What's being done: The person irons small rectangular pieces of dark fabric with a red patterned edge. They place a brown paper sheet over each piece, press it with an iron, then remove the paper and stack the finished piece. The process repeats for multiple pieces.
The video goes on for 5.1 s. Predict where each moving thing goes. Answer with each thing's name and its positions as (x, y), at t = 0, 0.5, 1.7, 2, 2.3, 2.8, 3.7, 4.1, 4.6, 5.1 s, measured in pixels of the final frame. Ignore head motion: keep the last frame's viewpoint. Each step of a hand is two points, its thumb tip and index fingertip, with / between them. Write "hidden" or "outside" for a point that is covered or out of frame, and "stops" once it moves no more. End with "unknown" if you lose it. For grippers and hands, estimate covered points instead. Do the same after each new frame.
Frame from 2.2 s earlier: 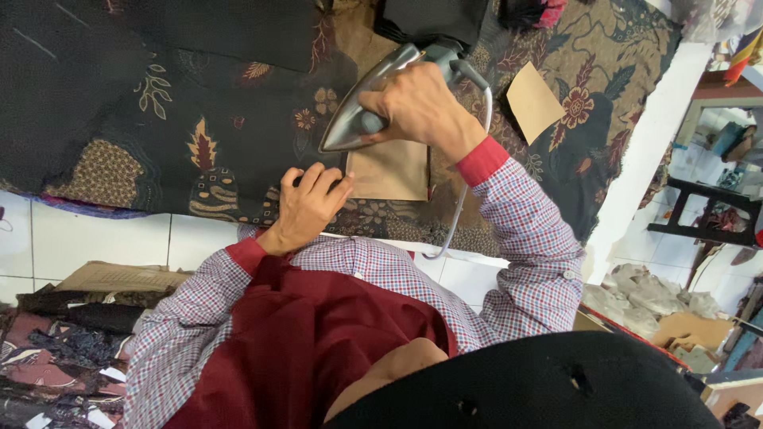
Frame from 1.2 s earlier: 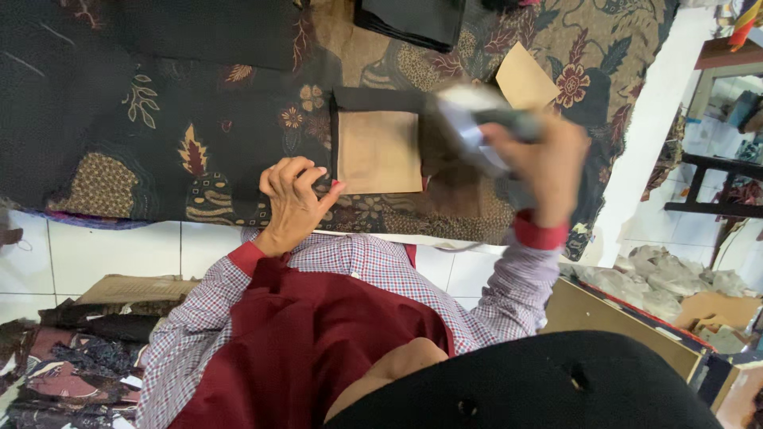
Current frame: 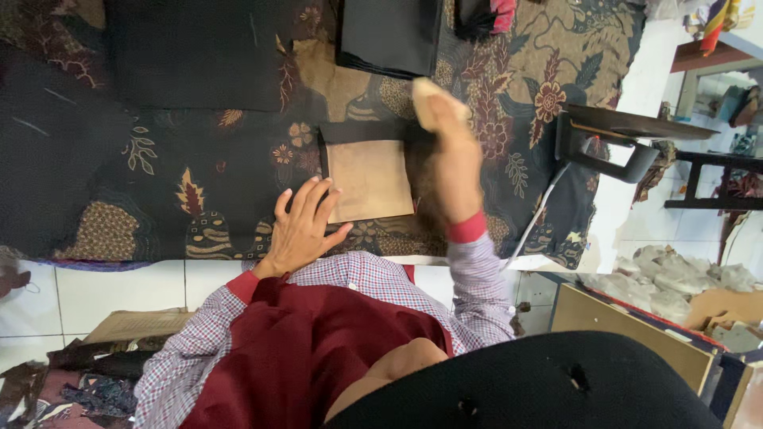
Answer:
large brown paper sheet: (370, 180) (370, 180) (370, 180) (374, 180) (504, 129) (516, 109) stops
small brown paper sheet: (436, 105) (346, 137) (475, 166) stops
dark fabric piece with red edge: (364, 132) (364, 132) (364, 132) (364, 132) (389, 169) (392, 167) (427, 58) outside outside outside
left hand: (348, 227)/(334, 192) (350, 226)/(333, 195) (344, 222)/(339, 190) (351, 239)/(331, 180) (321, 210)/(325, 203) (326, 217)/(339, 207) (372, 3)/(369, 2) outside outside (357, 33)/(327, 33)
right hand: (441, 122)/(436, 102) (339, 172)/(323, 132) (412, 205)/(418, 170) (400, 220)/(387, 208) (522, 192)/(520, 182) (413, 207)/(414, 196) (487, 31)/(487, 14) outside outside (424, 67)/(433, 49)

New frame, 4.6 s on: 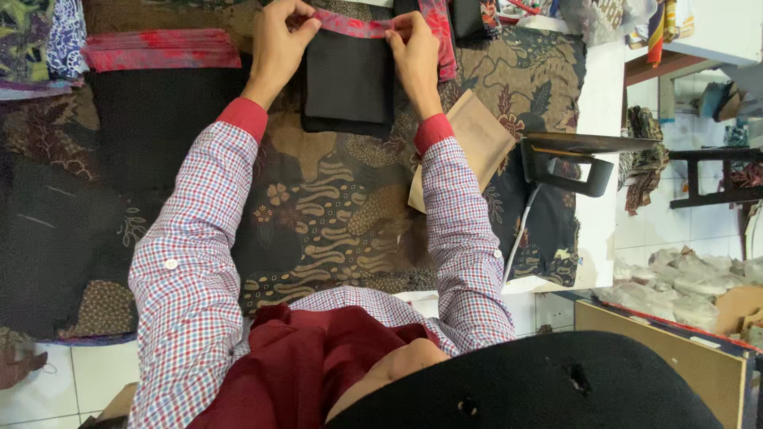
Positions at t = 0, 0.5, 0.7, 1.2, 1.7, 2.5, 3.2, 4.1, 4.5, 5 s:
grey electric iron: (576, 158) (576, 158) (576, 158) (576, 158) (576, 158) (576, 158) (576, 158) (574, 151) (571, 150) (567, 194)
dark fabric piece with red edge: (165, 110) (165, 110) (165, 110) (165, 110) (165, 110) (165, 110) (169, 120) (222, 159) (183, 107) (335, 178)
stack of dark fabric pieces with red edges: (163, 60) (163, 60) (163, 60) (163, 60) (163, 60) (163, 60) (163, 60) (163, 60) (186, 56) (170, 76)
left hand: (315, 20)/(308, 17) (314, 103)/(289, 107) (314, 104)/(296, 108) (318, 79)/(315, 78) (336, 72)/(345, 58) (295, 60)/(287, 19) (177, 64)/(168, 65) (230, 89)/(221, 91) (175, 71)/(170, 72) (346, 219)/(346, 209)
right hand: (390, 29)/(398, 22) (376, 120)/(379, 104) (363, 124)/(364, 114) (379, 91)/(378, 82) (386, 86)/(372, 61) (364, 71)/(381, 28) (537, 199)/(554, 189) (572, 165)/(579, 164) (570, 167)/(579, 164) (588, 185)/(599, 184)

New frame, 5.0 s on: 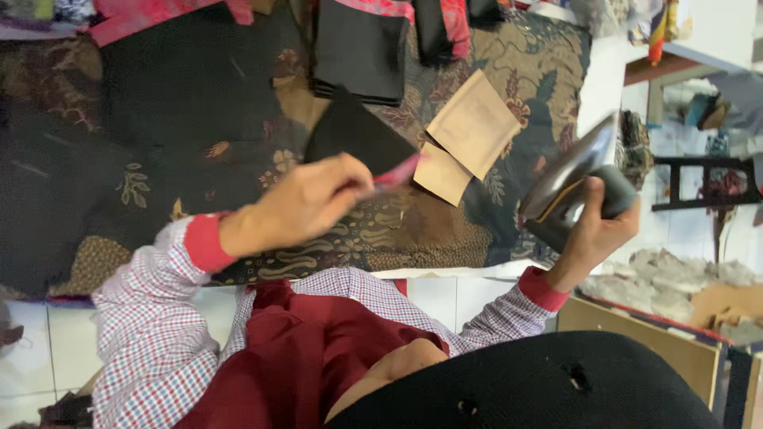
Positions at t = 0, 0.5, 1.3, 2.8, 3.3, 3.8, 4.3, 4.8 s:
grey electric iron: (575, 185) (441, 205) (440, 222) (418, 174) (521, 172) (569, 148) stops
large brown paper sheet: (473, 123) (473, 123) (473, 123) (473, 123) (473, 123) (473, 123) (473, 118) (437, 129)
dark fabric piece with red edge: (355, 145) (335, 189) (333, 187) (333, 167) (333, 167) (353, 141) (353, 161) (342, 176)
left hand: (359, 191)/(360, 181) (344, 158)/(342, 148) (337, 158)/(336, 146) (317, 135)/(307, 105) (316, 133)/(310, 123) (354, 121)/(346, 116) (360, 211)/(365, 202) (358, 238)/(349, 228)
right hand: (596, 177)/(606, 177) (438, 200)/(467, 200) (434, 212)/(458, 205) (396, 168)/(419, 157) (524, 156)/(529, 150) (532, 183)/(554, 187) (484, 171)/(484, 152) (468, 196)/(462, 170)

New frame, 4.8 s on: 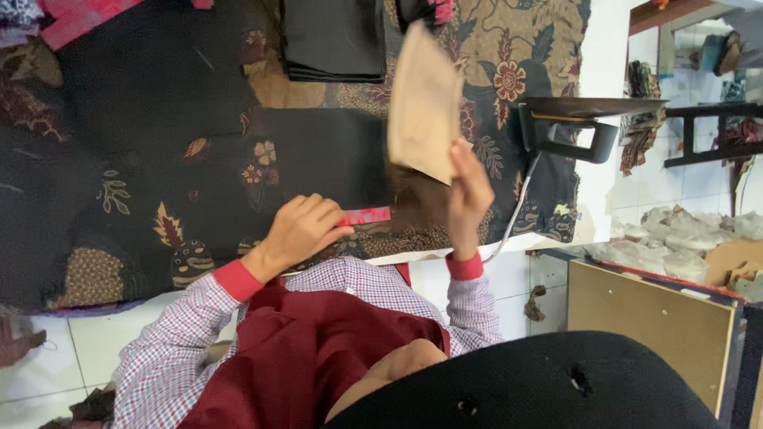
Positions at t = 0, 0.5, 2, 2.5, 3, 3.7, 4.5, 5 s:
large brown paper sheet: (426, 105) (323, 165) (329, 170) stops
dark fabric piece with red edge: (325, 164) (319, 113) stops
left hand: (348, 230)/(337, 220) (302, 205)/(292, 144) (304, 208)/(293, 144) (305, 208)/(294, 144) (305, 208)/(294, 145) (304, 210)/(292, 146) (342, 210)/(360, 164) (355, 208)/(374, 171)
right hand: (463, 177)/(455, 149) (373, 207)/(356, 187) (370, 202)/(359, 182) (369, 203)/(358, 183) (370, 204)/(360, 183) (368, 205)/(358, 184) (373, 202)/(382, 174) (379, 207)/(398, 198)

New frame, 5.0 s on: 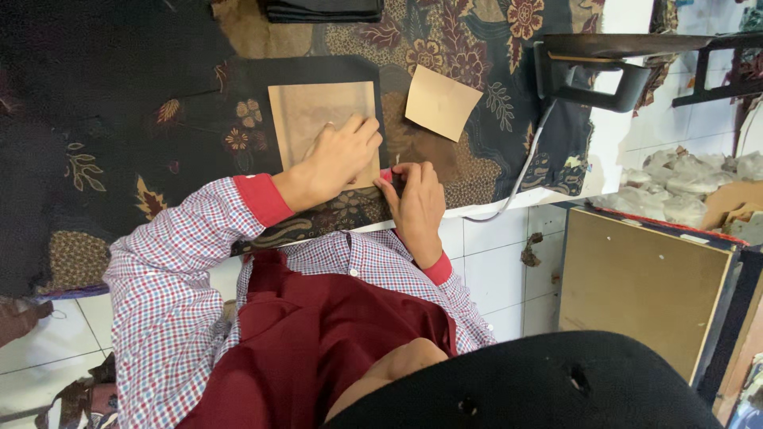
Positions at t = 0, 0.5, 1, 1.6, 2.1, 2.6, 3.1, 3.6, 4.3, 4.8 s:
grey electric iron: (602, 66) (602, 66) (602, 66) (603, 65) (418, 190) (392, 175) (378, 142) (389, 177) (582, 81) (588, 81)
small brown paper sheet: (442, 102) (442, 102) (458, 56) (469, 57) (469, 57) (469, 57) (469, 57) (469, 57) (469, 57) (480, 34)
left hand: (351, 179)/(371, 138) (367, 173)/(397, 147) (351, 169)/(375, 150) (353, 174)/(370, 159) (351, 175)/(362, 164) (337, 168)/(351, 113) (335, 172)/(333, 106) (336, 166)/(367, 108) (335, 166)/(367, 114) (335, 165)/(368, 114)
right hand: (377, 180)/(398, 169) (377, 182)/(382, 178) (423, 106)/(452, 68) (606, 80)/(620, 76) (429, 177)/(449, 181) (401, 165)/(425, 168) (388, 123)/(415, 127) (391, 162)/(417, 164) (574, 103)/(602, 91) (463, 68)/(477, 25)

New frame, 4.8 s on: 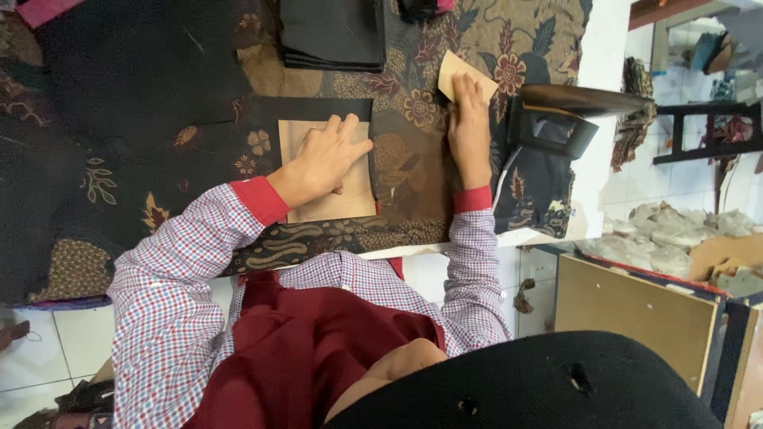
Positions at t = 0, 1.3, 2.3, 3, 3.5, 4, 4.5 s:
grey electric iron: (560, 117) (560, 117) (560, 117) (560, 117) (564, 115) (379, 230) (327, 246)
small brown paper sheet: (466, 79) (441, 80) (457, 90) stops
dark fabric piece with red edge: (317, 108) (317, 108) (295, 114) (298, 121) (280, 146) stops
left hand: (336, 190)/(368, 144) (305, 199)/(307, 146) (273, 216)/(268, 197) (289, 219)/(291, 184) (290, 221)/(297, 183) (290, 217)/(298, 182) (290, 195)/(295, 184)
right hand: (452, 107)/(464, 71) (449, 111)/(448, 67) (316, 210)/(302, 168) (322, 206)/(316, 169) (545, 125)/(567, 123) (397, 227)/(413, 216) (334, 259)/(356, 239)

